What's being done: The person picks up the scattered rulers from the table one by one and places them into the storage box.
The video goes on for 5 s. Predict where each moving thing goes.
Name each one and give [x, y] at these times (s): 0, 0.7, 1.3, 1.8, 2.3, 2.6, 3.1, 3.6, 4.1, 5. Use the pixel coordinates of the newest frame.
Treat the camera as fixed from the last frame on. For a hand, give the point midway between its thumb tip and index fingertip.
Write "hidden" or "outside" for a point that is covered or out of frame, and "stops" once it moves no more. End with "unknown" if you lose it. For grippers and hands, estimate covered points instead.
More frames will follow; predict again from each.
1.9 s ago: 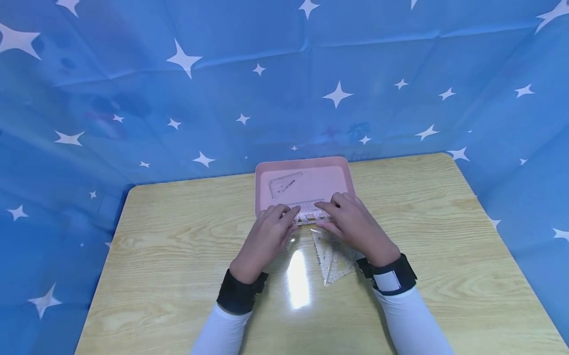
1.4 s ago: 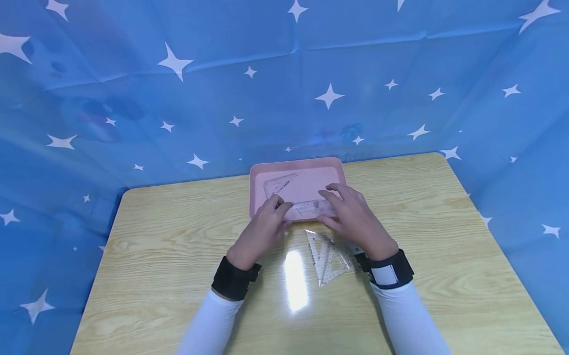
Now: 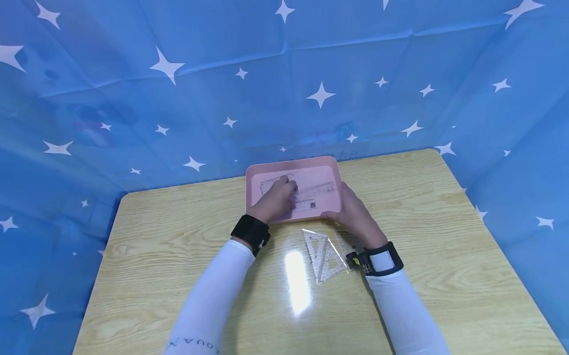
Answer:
left hand: [294, 197] [298, 190] [299, 191] [299, 189] [298, 199] [300, 210] [310, 237] [309, 244] [303, 245] [302, 248]
right hand: [324, 199] [324, 196] [324, 197] [324, 198] [340, 196] [341, 199] [336, 213] [327, 243] [316, 258] [313, 250]

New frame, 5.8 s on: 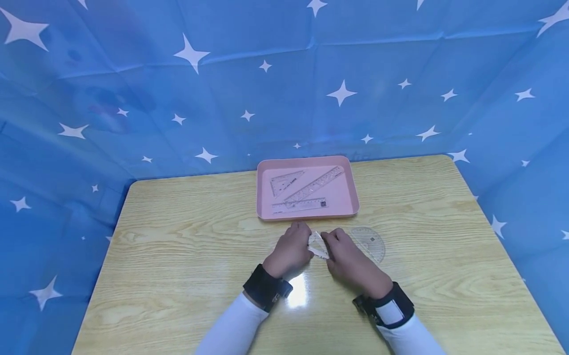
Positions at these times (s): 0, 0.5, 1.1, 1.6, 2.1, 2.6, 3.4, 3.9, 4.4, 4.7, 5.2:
long clear triangle ruler: [317, 246] [316, 244] [315, 242] [314, 243] [313, 243] [315, 243] [313, 242] [308, 238] [303, 223] [304, 221] [305, 219]
left hand: [310, 245] [311, 245] [310, 244] [305, 242] [306, 243] [309, 239] [306, 236] [301, 231] [293, 221] [297, 216] [299, 216]
right hand: [324, 244] [317, 243] [314, 242] [312, 242] [314, 244] [314, 244] [312, 240] [307, 234] [309, 223] stops

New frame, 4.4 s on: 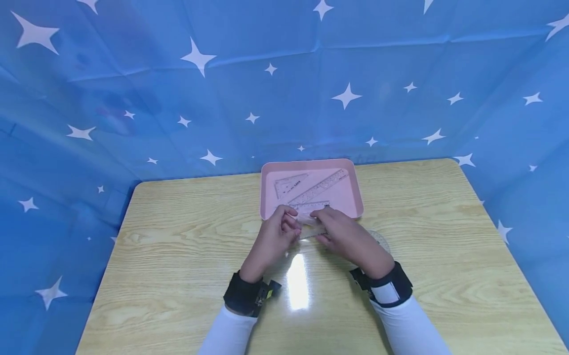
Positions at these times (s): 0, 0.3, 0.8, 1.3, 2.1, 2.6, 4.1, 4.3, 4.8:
long clear triangle ruler: [308, 226] [308, 224] [309, 221] [302, 206] [290, 186] stops
left hand: [297, 223] [301, 219] [303, 219] [292, 205] [289, 187] [289, 187] [303, 192] [312, 199] [333, 230]
right hand: [313, 226] [313, 224] [311, 222] [321, 212] [332, 214] [343, 220] [360, 240] [356, 243] [349, 246]

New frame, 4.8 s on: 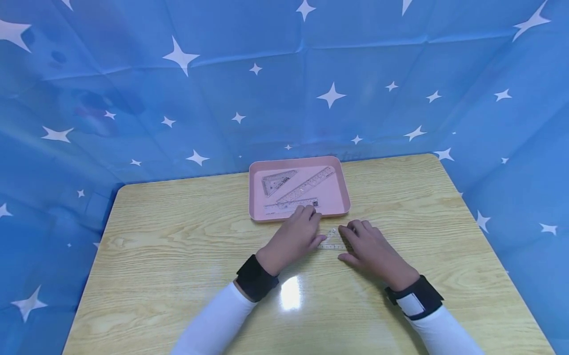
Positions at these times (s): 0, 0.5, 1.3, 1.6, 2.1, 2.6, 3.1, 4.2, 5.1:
clear isosceles triangle ruler: [333, 242] [335, 242] [330, 244] [329, 244] [328, 243] [328, 242] [328, 242] [326, 240] [317, 229]
left hand: [321, 227] [329, 252] [321, 242] [321, 238] [321, 236] [317, 238] [317, 238] [317, 234] [310, 221]
right hand: [337, 242] [337, 241] [333, 238] [331, 238] [330, 238] [330, 239] [330, 238] [329, 239] [318, 224]

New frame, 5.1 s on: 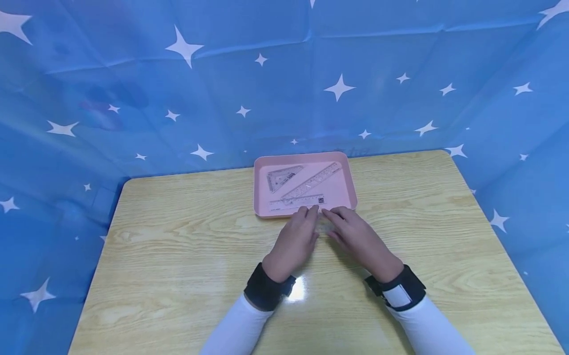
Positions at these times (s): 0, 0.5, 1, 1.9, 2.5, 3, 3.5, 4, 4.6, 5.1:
clear isosceles triangle ruler: [323, 226] [314, 209] [300, 199] [287, 182] [286, 179] [285, 179] [285, 178] [284, 177] [278, 181] [278, 181]
left hand: [315, 218] [306, 206] [295, 195] [283, 181] [283, 183] [282, 182] [281, 184] [282, 181] [312, 181] [351, 228]
right hand: [324, 221] [315, 212] [303, 199] [314, 206] [352, 225] [366, 224] [366, 231] [366, 237] stops

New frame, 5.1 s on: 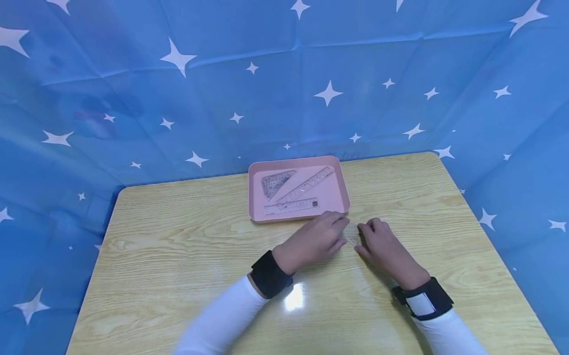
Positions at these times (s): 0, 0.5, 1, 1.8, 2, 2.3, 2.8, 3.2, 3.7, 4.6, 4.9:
clear semicircular protractor: [355, 237] [355, 237] [354, 236] [355, 240] [355, 242] [352, 241] [342, 234] [327, 226] [307, 209] [291, 191] [287, 187]
left hand: [344, 228] [343, 244] [344, 241] [347, 242] [345, 243] [342, 245] [331, 235] [317, 226] [301, 211] [284, 191] [279, 189]
right hand: [356, 235] [356, 235] [357, 236] [356, 239] [355, 241] [351, 242] [340, 233] [329, 225] [311, 211] [295, 192] [296, 192]

